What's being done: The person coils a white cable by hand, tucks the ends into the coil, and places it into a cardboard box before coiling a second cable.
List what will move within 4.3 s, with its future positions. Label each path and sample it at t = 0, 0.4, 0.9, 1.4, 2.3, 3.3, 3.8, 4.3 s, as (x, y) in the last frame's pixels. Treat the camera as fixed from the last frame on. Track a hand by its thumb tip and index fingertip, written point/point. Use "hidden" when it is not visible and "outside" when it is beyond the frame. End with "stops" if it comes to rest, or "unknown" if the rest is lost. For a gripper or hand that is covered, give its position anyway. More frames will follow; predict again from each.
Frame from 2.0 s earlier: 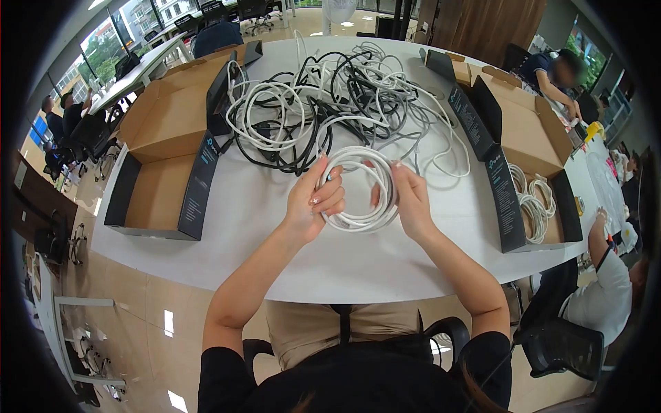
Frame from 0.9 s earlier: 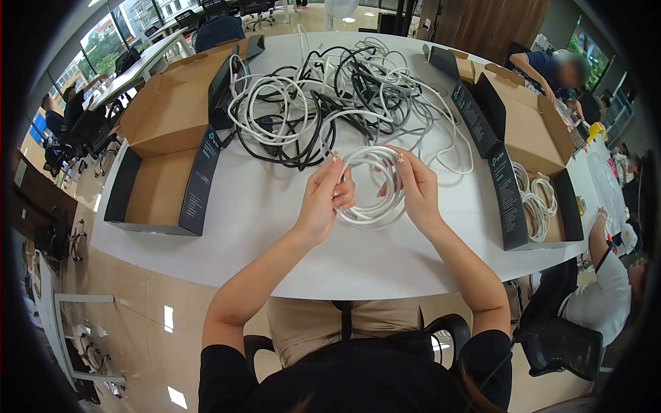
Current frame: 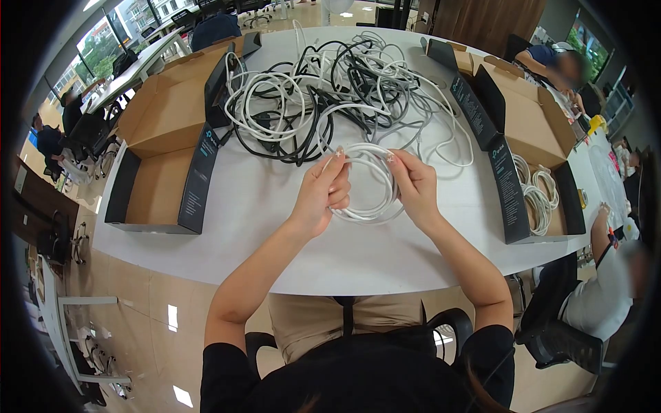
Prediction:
coiled white cable: (366, 183) (364, 187) (366, 188) (368, 192) (367, 176) (372, 177) (383, 173) (375, 184)
left hand: (337, 152)/(346, 172) (341, 157)/(352, 158) (350, 159)/(362, 152) (339, 152)/(356, 145) (341, 171)/(355, 154) (336, 153)/(365, 160) (365, 186)/(382, 163) (368, 203)/(381, 174)
right hand: (391, 158)/(380, 157) (389, 161)/(382, 155) (397, 156)/(386, 157) (415, 140)/(400, 151) (401, 161)/(380, 172) (396, 153)/(394, 167) (414, 142)/(401, 160) (393, 158)/(390, 168)

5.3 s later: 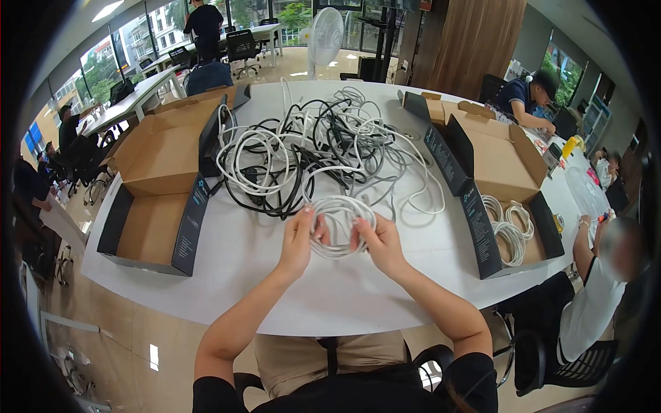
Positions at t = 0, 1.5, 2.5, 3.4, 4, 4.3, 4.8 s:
coiled white cable: (340, 225) (337, 259) (333, 226) (353, 224) (355, 253) (351, 241) (331, 221)
left hand: (308, 208)/(324, 224) (279, 206)/(344, 253) (312, 203)/(322, 210) (329, 224)/(339, 219) (337, 226)/(348, 252) (323, 213)/(333, 241) (287, 197)/(305, 220)
right hand: (357, 221)/(350, 232) (359, 232)/(358, 243) (396, 188)/(384, 207) (373, 208)/(362, 218) (360, 225)/(356, 230) (372, 208)/(359, 226) (378, 225)/(339, 222)

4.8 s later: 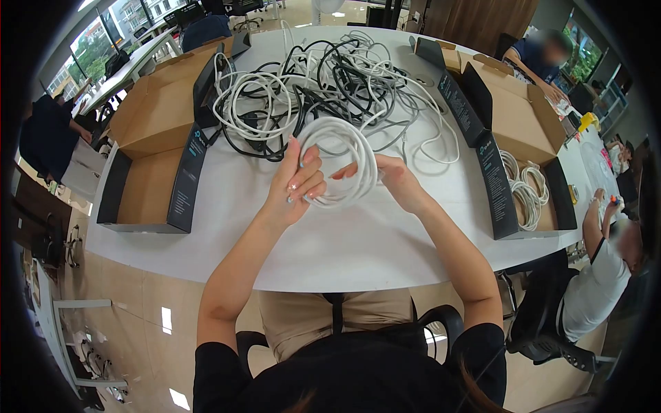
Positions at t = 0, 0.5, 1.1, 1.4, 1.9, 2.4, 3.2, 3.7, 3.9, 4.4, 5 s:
coiled white cable: (337, 162) (355, 163) (358, 194) (345, 176) (360, 187) (351, 222) (369, 234) (344, 282) (354, 239) (351, 195) (368, 186)
left hand: (287, 137)/(307, 162) (319, 157)/(339, 178) (357, 196)/(348, 190) (284, 156)/(302, 162) (313, 168)/(344, 188) (317, 184)/(324, 205) (345, 207)/(343, 224) (314, 271)/(325, 273) (350, 213)/(353, 231) (322, 152)/(328, 179) (332, 139)/(348, 177)
right hand: (391, 168)/(346, 165) (374, 167)/(373, 163) (356, 198)/(365, 178) (362, 208)/(366, 159) (378, 176)/(387, 159) (365, 212)/(379, 196) (395, 179)/(392, 186) (440, 123)/(436, 118) (462, 99)/(454, 100) outside outside

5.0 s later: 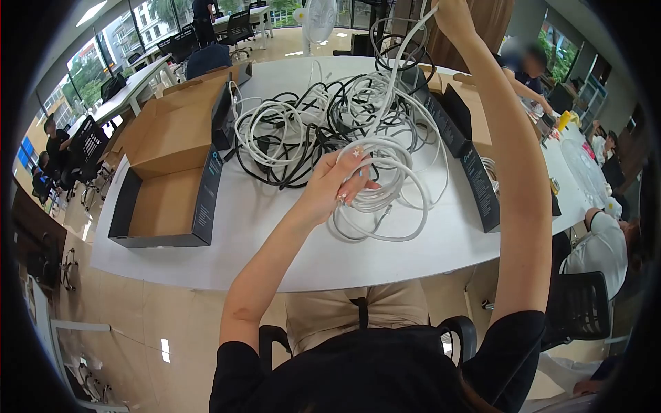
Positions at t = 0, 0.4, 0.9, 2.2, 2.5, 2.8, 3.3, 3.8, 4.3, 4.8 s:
coiled white cable: (379, 184) (373, 201) (353, 185) (410, 275) (423, 287) (434, 297) (488, 310) (528, 300) (528, 326) (547, 338)
left hand: (356, 147)/(366, 175) (361, 172)/(367, 193) (317, 152)/(333, 172) (405, 284)/(403, 276) (399, 286)/(407, 293) (380, 269)/(409, 301) (479, 317)/(484, 279) (513, 267)/(513, 285) (525, 324)/(526, 314) (539, 343)/(546, 329)
right hand: outside (419, 80)/(408, 69) (408, 77)/(404, 69) (409, 311)/(417, 248) (463, 308)/(436, 270) (481, 313)/(437, 296) (520, 306)/(497, 329) (533, 321)/(524, 310) (549, 328)/(546, 330) (551, 351)/(553, 356)

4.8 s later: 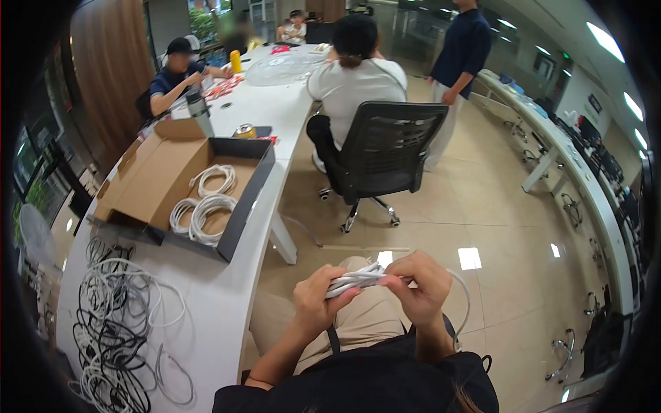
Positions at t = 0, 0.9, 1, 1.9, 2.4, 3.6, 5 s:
coiled white cable: (357, 280) (373, 268) (376, 272) (358, 264) (315, 245) (349, 289) (349, 287)
left hand: (359, 288)/(345, 273) (320, 271)/(340, 257) (330, 281)/(348, 264) (321, 253)/(336, 265) (256, 242)/(286, 258) (350, 329)/(348, 246) (296, 257)/(316, 275)
right hand: (379, 280)/(391, 278) (406, 276)/(393, 253) (424, 272)/(401, 255) (386, 241)/(379, 236) (356, 256)/(343, 273) (366, 289)/(378, 275) (397, 274)/(404, 261)

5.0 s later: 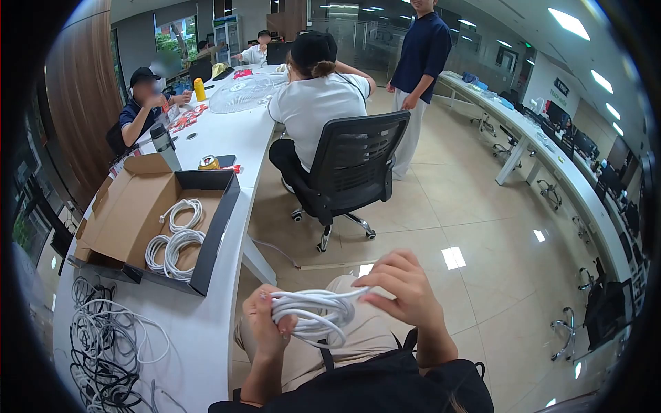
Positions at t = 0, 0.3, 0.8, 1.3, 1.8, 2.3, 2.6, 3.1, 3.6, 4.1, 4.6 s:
coiled white cable: (313, 313) (295, 297) (277, 297) (274, 316) (201, 368) (220, 235) (195, 190) (183, 211) (189, 210) (193, 208) (194, 179)
left hand: (259, 289)/(281, 304) (229, 287)/(251, 296) (222, 303)/(244, 305) (231, 302)/(251, 323) (172, 357)/(188, 364) unknown
right hand: (359, 297)/(364, 283) (346, 294)/(342, 289) (306, 311)/(313, 284) (278, 337)/(294, 319) (216, 397)/(217, 365) (235, 219)/(231, 220) (206, 171)/(205, 175) (180, 196)/(192, 195) (187, 203)/(190, 195) (192, 202)/(190, 192) (198, 161)/(195, 153)

